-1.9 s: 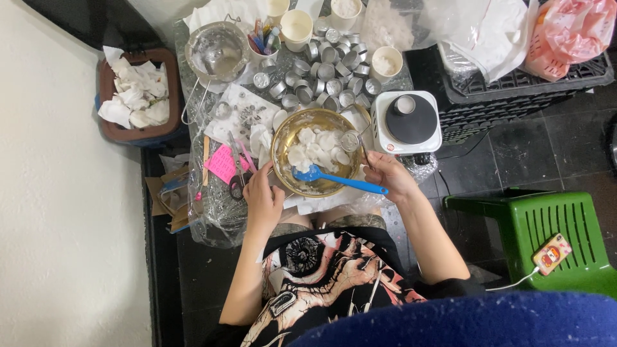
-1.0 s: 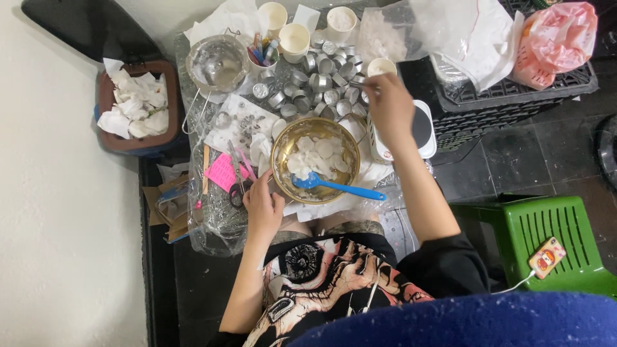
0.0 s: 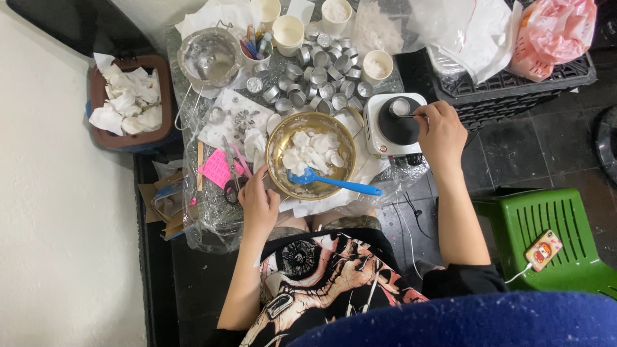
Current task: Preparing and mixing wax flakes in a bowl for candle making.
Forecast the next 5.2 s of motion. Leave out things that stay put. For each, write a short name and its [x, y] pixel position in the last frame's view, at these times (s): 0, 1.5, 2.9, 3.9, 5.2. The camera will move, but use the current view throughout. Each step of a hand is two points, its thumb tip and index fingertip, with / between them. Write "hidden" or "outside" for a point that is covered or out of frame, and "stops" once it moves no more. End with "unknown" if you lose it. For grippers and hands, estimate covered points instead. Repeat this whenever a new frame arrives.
metal tweezers: [413, 116] [359, 156] [369, 95] [354, 91] [318, 64]
aluminium tealight cup: [400, 107] [344, 145] hidden hidden hidden
aluminium tealight cup: [255, 85] [255, 85] [255, 85] hidden [263, 130]
left hand: [271, 190]/[265, 166] [271, 190]/[264, 167] [256, 136]/[247, 119] [263, 90]/[255, 80] [279, 136]/[255, 126]
right hand: [417, 114]/[418, 114] [364, 157]/[357, 161] [370, 97]/[372, 97] [353, 97]/[355, 92] [307, 91]/[321, 68]

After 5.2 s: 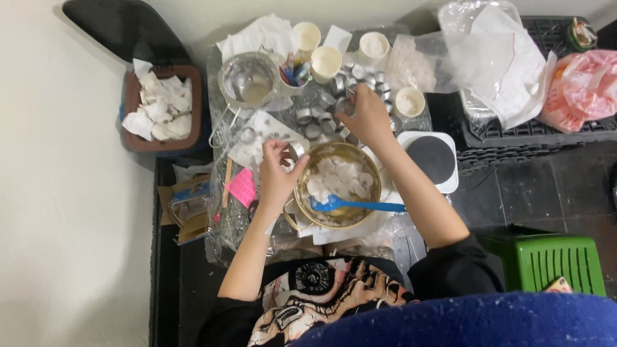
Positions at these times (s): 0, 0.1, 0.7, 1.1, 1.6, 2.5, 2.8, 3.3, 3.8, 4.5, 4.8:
metal tweezers: [351, 91] [340, 88] hidden hidden hidden [346, 48] [363, 59] [373, 117] [364, 149] [353, 189] [352, 186]
aluminium tealight cup: [294, 150] [296, 145] [297, 140] [300, 139] [313, 142] [311, 140] [306, 138] [303, 150] [280, 158] [273, 174] [273, 174]
aluminium tealight cup: hidden hidden hidden hidden hidden hidden [352, 72] [350, 131] [340, 194] [325, 196] [324, 194]
left hand: [306, 157]/[284, 145] [307, 153]/[287, 137] [308, 152]/[293, 136] [315, 151]/[299, 137] [324, 158]/[316, 136] [322, 161]/[313, 138] [319, 159]/[309, 137] [316, 165]/[305, 141] [286, 164]/[273, 144] [291, 195]/[291, 177] [303, 200]/[290, 178]
right hand: [337, 115]/[354, 95] [329, 112]/[344, 96] [351, 64]/[365, 61] [368, 95]/[375, 91] [349, 77]/[357, 70] [344, 71]/[355, 53] [355, 89]/[357, 67] [353, 151]/[369, 128] [340, 209]/[349, 190] [325, 206]/[340, 197] [325, 203]/[343, 197]

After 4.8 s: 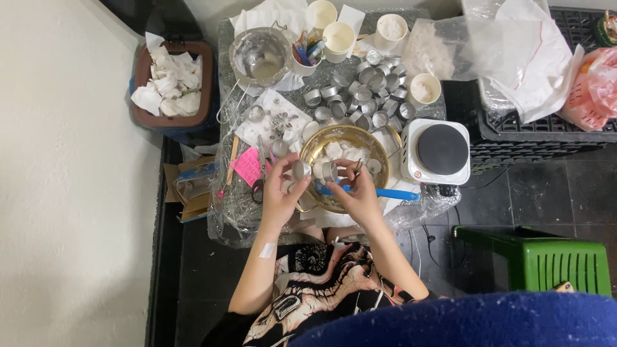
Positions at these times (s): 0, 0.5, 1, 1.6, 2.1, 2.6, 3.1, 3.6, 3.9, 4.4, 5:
metal tweezers: [358, 169] hidden hidden [371, 145] hidden hidden hidden hidden hidden hidden hidden
white tissue: [293, 137] [293, 137] [293, 137] [293, 137] [293, 137] [293, 141] [294, 145] [290, 155] [300, 170] [315, 166] [443, 173]
aluminium tealight cup: [329, 172] [297, 117] stops
aluminium tealight cup: [300, 171] [266, 164] [286, 165] [330, 169] [259, 155] [248, 155] [267, 151] hidden hidden hidden [391, 137]
left hand: [308, 179]/[296, 157] [277, 170]/[259, 158] [294, 171]/[285, 158] [333, 180]/[337, 163] [269, 164]/[254, 139] [254, 160]/[244, 146] [264, 155]/[263, 141] [274, 158]/[282, 147] [294, 165]/[304, 159] [299, 166]/[309, 164] [388, 156]/[388, 132]
right hand: [329, 184]/[348, 179] [301, 126]/[305, 109] [316, 107]/[330, 110] [346, 160]/[366, 157] [298, 155]/[307, 140] [277, 136]/[281, 138] [305, 131]/[305, 124] [297, 167]/[295, 152] [304, 184]/[303, 162] [323, 177]/[312, 164] [469, 170]/[478, 174]

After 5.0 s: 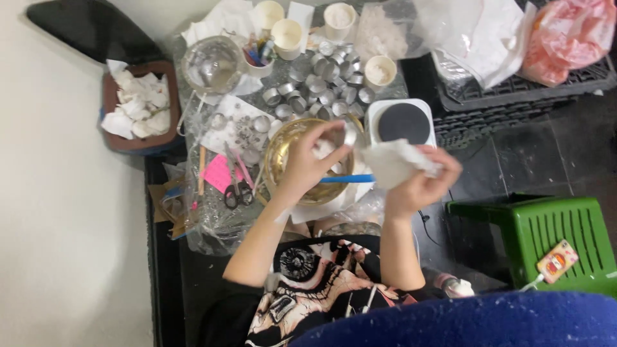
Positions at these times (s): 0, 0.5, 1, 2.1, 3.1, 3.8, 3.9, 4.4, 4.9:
white tissue: [397, 162] [494, 182] [428, 149] [313, 177] [327, 164] [322, 172] [318, 177] [317, 175] [313, 170]
aluminium tealight cup: [251, 156] [251, 156] hidden [295, 169] [310, 164] [312, 177] hidden hidden hidden
aluminium tealight cup: [345, 134] [405, 127] stops
left hand: [348, 152]/[345, 129] [403, 140]/[413, 103] [250, 145]/[248, 131] [285, 167]/[286, 161] [308, 178]/[304, 175] [305, 176]/[308, 165] [308, 177]/[313, 168] [310, 181]/[317, 173] [303, 172]/[314, 164]
right hand: [423, 155]/[431, 157] [531, 185]/[536, 192] [423, 156]/[464, 135] [321, 177]/[318, 162] [319, 180]/[330, 152] [317, 189]/[324, 172] [310, 193]/[313, 169] [318, 182]/[323, 166] [323, 181]/[311, 163]

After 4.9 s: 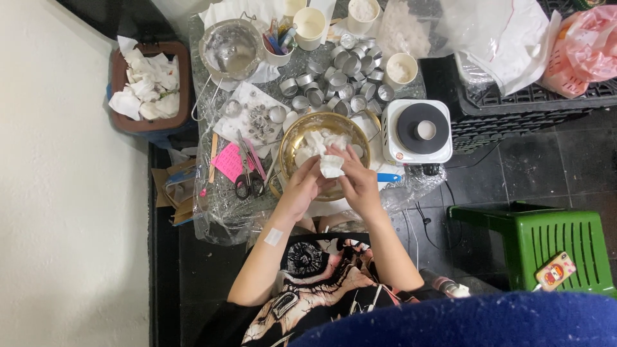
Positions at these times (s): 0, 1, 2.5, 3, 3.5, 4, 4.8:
blue spatula: [384, 177] [384, 177] [384, 177] [365, 178] [363, 171] [381, 144] [381, 134]
white tissue: [329, 162] [538, 178] [278, 178] [271, 145] [275, 140] stops
left hand: [318, 163]/[328, 156] [410, 127]/[420, 93] [270, 175]/[264, 159] [272, 146]/[265, 139] [291, 171]/[285, 156] [291, 182]/[284, 164] [282, 170]/[280, 157]
right hand: [338, 174]/[328, 154] [545, 188]/[560, 187] [341, 184]/[337, 168] [389, 169]/[402, 158] [375, 167]/[375, 165] [386, 158]/[388, 159] [399, 133]/[392, 137]

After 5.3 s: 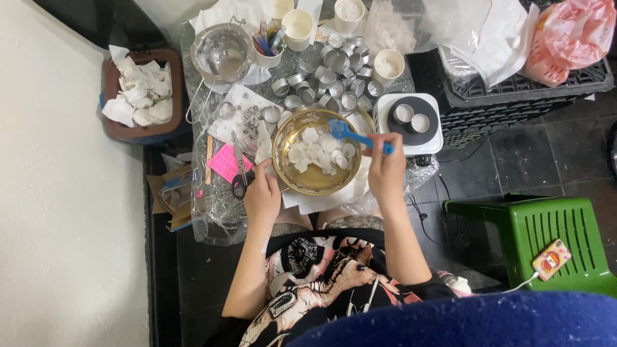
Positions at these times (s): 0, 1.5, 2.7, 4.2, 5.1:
blue spatula: [359, 138] [337, 129] [308, 150] [333, 163] [340, 137]
right hand: [374, 141]/[374, 141] [357, 123]/[355, 124] [312, 153]/[310, 149] [353, 158]/[359, 153] [359, 132]/[359, 134]

